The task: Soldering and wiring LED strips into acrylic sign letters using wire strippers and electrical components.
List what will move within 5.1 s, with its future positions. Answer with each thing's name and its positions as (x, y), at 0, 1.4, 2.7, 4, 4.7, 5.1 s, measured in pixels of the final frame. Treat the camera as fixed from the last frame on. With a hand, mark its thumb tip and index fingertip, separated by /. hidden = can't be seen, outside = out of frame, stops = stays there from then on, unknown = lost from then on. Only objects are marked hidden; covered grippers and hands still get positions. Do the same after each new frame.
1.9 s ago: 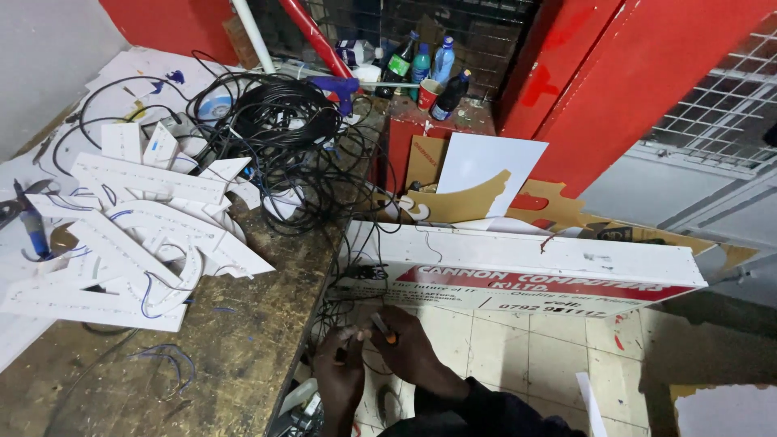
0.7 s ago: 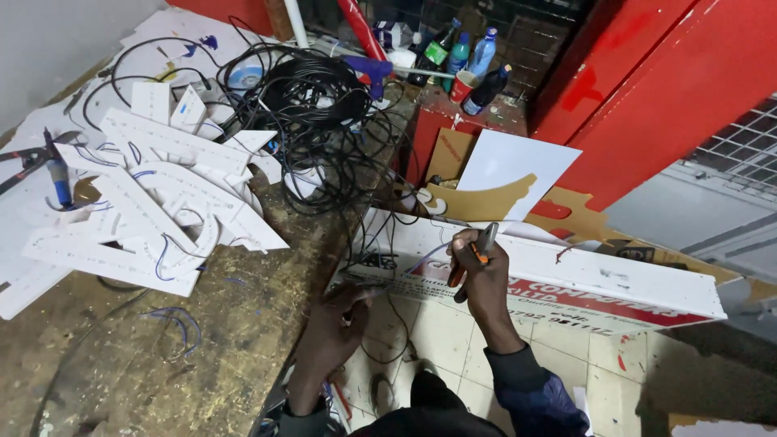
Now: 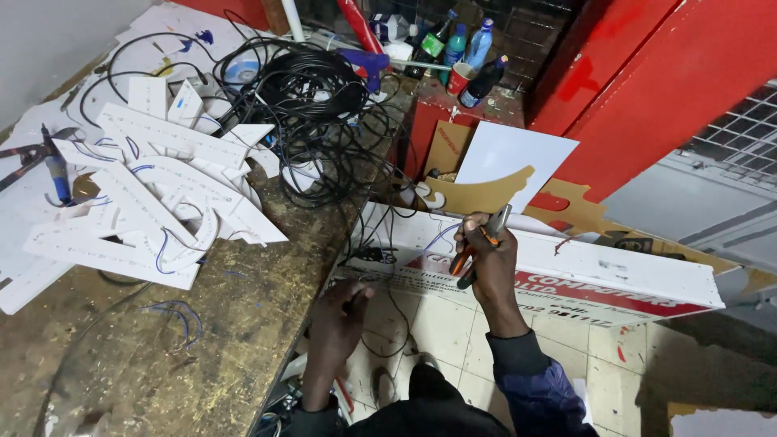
orange and black handled pliers: (486, 239) (382, 308) (322, 303) (251, 314) (243, 288) (271, 267)
thin cable with exposed blue wire: (413, 256) (301, 272) (314, 285) (200, 334) (203, 341) (201, 356)
left hand: (369, 293)/(375, 297) (308, 290)/(312, 285) (312, 304)/(324, 307) (196, 339)/(200, 331) (195, 358)/(189, 353) (191, 366)/(189, 359)
right hand: (467, 223)/(469, 228) (374, 294)/(363, 288) (347, 304)/(320, 287) (263, 289)/(224, 297) (260, 297)/(228, 283) (191, 321)/(184, 323)

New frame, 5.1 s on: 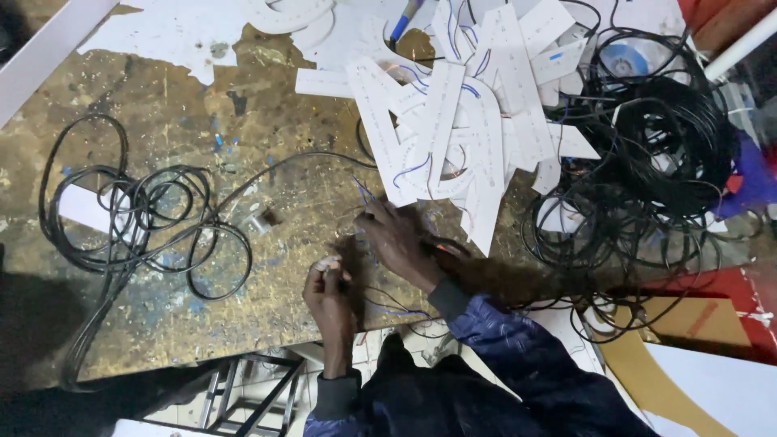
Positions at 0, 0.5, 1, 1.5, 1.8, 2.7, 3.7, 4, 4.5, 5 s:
orange and black handled pliers: (439, 246) (439, 246) (439, 246) (439, 246) (439, 246) (439, 246) (439, 246) (439, 246) (428, 249) (469, 252)
thin cable with exposed blue wire: (346, 265) (359, 224) (374, 232) (443, 238) (473, 220) (468, 217) (458, 214) (410, 222) (395, 224) (426, 223)
left hand: (335, 264)/(339, 258) (344, 238)/(350, 239) (369, 241)/(374, 232) (430, 246)/(435, 246) (447, 232)/(445, 249) (442, 241)/(449, 248) (433, 242)/(438, 249) (405, 235)/(410, 234) (391, 243)/(399, 238) (422, 237)/(427, 240)
right hand: (364, 230)/(360, 227) (377, 221)/(371, 220) (386, 228)/(376, 214) (462, 228)/(458, 233) (517, 200)/(513, 199) (517, 176)/(514, 177) (525, 185)/(523, 176) (495, 235)/(511, 208) (431, 271)/(432, 235) (456, 258)/(450, 252)

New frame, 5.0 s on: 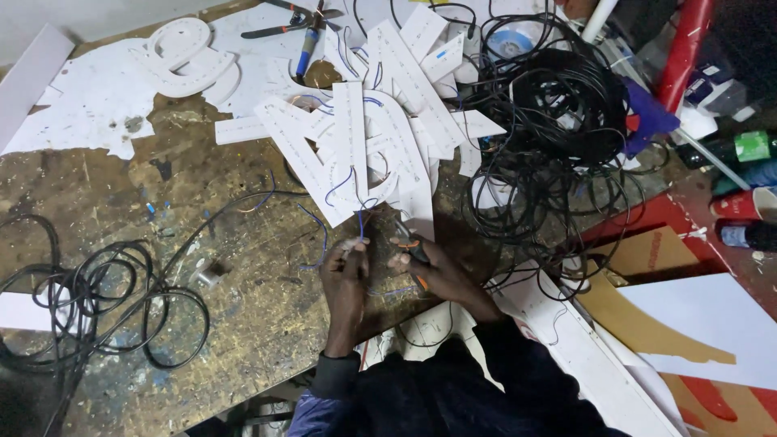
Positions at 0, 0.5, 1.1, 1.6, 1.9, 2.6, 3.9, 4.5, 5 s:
orange and black handled pliers: (413, 248) (392, 250) (369, 254) (368, 269) (367, 276) (389, 260) (513, 196) (510, 216) (487, 254)
thin cable with exposed blue wire: (361, 231) (383, 253) (367, 255) (355, 260) (356, 256) (356, 241) (432, 238) (411, 233) (431, 240)
left hand: (360, 245)/(366, 246) (381, 250)/(378, 267) (366, 259)/(363, 277) (352, 259)/(358, 266) (360, 256)/(365, 258) (351, 236)/(359, 232) (412, 260)/(423, 261) (409, 252)/(417, 245) (431, 250)/(431, 237)
right hand: (398, 256)/(393, 252) (390, 275)/(386, 247) (382, 273)/(373, 246) (369, 275)/(363, 262) (393, 282)/(373, 268) (386, 279)/(381, 259) (481, 192)/(495, 184) (498, 199)/(499, 199) (469, 271)/(462, 238)

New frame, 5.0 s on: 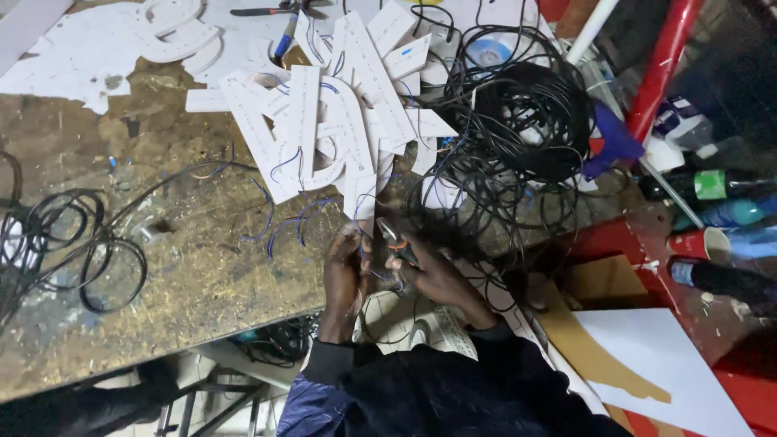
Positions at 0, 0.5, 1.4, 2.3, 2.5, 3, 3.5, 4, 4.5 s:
orange and black handled pliers: (397, 245) (398, 255) (361, 261) (300, 250) (292, 238) (298, 243) (329, 248) (358, 252) (323, 245)
thin cable with exposed blue wire: (362, 228) (388, 253) (361, 257) (285, 255) (272, 259) (267, 272) (304, 251) (301, 254) (306, 266)
left hand: (359, 237)/(363, 226) (385, 259)/(355, 227) (358, 264)/(318, 232) (283, 254)/(292, 261) (272, 254)/(284, 258) (269, 269)/(278, 268) (300, 250)/(304, 251) (298, 251)/(302, 256) (301, 265)/(307, 270)
right hand: (388, 262)/(393, 230) (420, 273)/(399, 236) (396, 268)/(367, 245) (306, 260)/(298, 251) (300, 251)/(283, 233) (312, 259)/(300, 237) (342, 275)/(317, 247) (376, 271)/(364, 244) (305, 271)/(314, 259)

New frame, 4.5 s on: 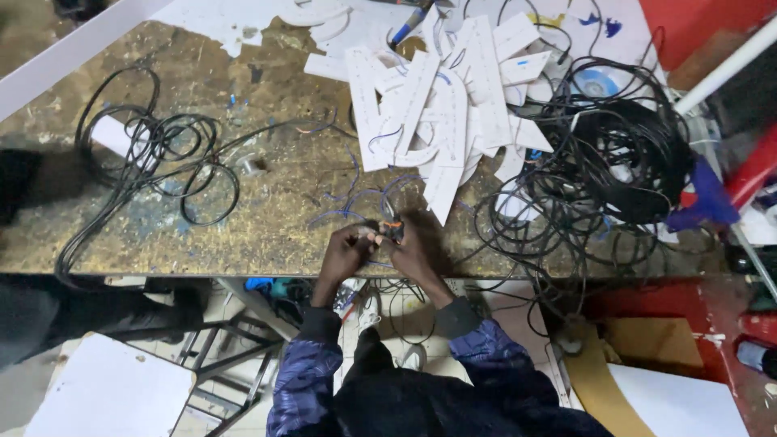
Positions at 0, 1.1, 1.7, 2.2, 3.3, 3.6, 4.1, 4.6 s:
orange and black handled pliers: (393, 222) (533, 187) (550, 222) (496, 274) (461, 275) (477, 266) (507, 266) (443, 247)
thin cable with exposed blue wire: (375, 235) (451, 228) (467, 263) (448, 255) (429, 270) (450, 267) (411, 253) (381, 234)
left hand: (374, 232)/(378, 239) (430, 241)/(443, 248) (444, 282)/(453, 283) (436, 263)/(447, 266) (405, 264)/(417, 277) (432, 272)/(440, 294) (405, 269)/(410, 265) (380, 246)/(385, 247)
right hand: (372, 241)/(381, 233) (500, 185)/(513, 176) (519, 219)/(529, 210) (466, 291)/(485, 268) (435, 292)/(446, 273) (454, 273)/(463, 263) (502, 241)/(504, 228) (436, 270)/(437, 247)

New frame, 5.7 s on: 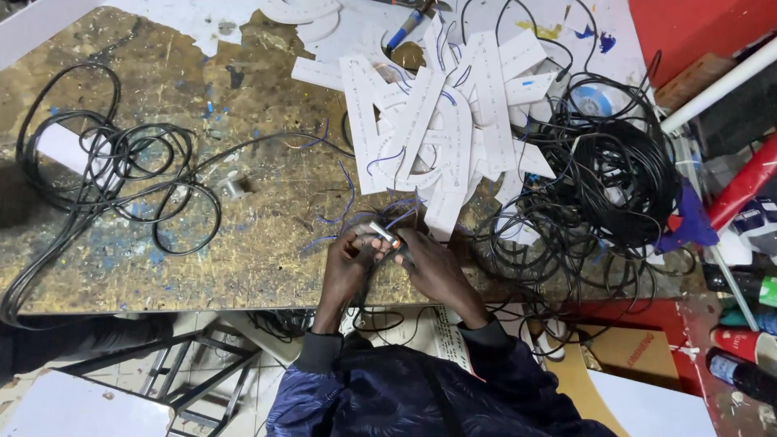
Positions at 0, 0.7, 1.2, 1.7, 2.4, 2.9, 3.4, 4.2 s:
orange and black handled pliers: (388, 237) (388, 247) (374, 232) (359, 230) (397, 265) (402, 269) (473, 250) (578, 236)
thin cable with exposed blue wire: (381, 240) (384, 248) (364, 235) (342, 252) (382, 249) (396, 250) (373, 257) (484, 259)
left hand: (377, 241)/(375, 225) (388, 248)/(391, 257) (361, 232)/(369, 248) (342, 241)/(349, 243) (380, 258)/(384, 263) (400, 253)/(402, 254) (369, 248)/(369, 243) (473, 263)/(474, 248)
right hand: (403, 262)/(397, 233) (401, 271)/(395, 238) (379, 255)/(376, 221) (360, 244)/(351, 223) (408, 271)/(414, 268) (427, 288)/(429, 280) (475, 276)/(476, 246) (573, 256)/(567, 251)

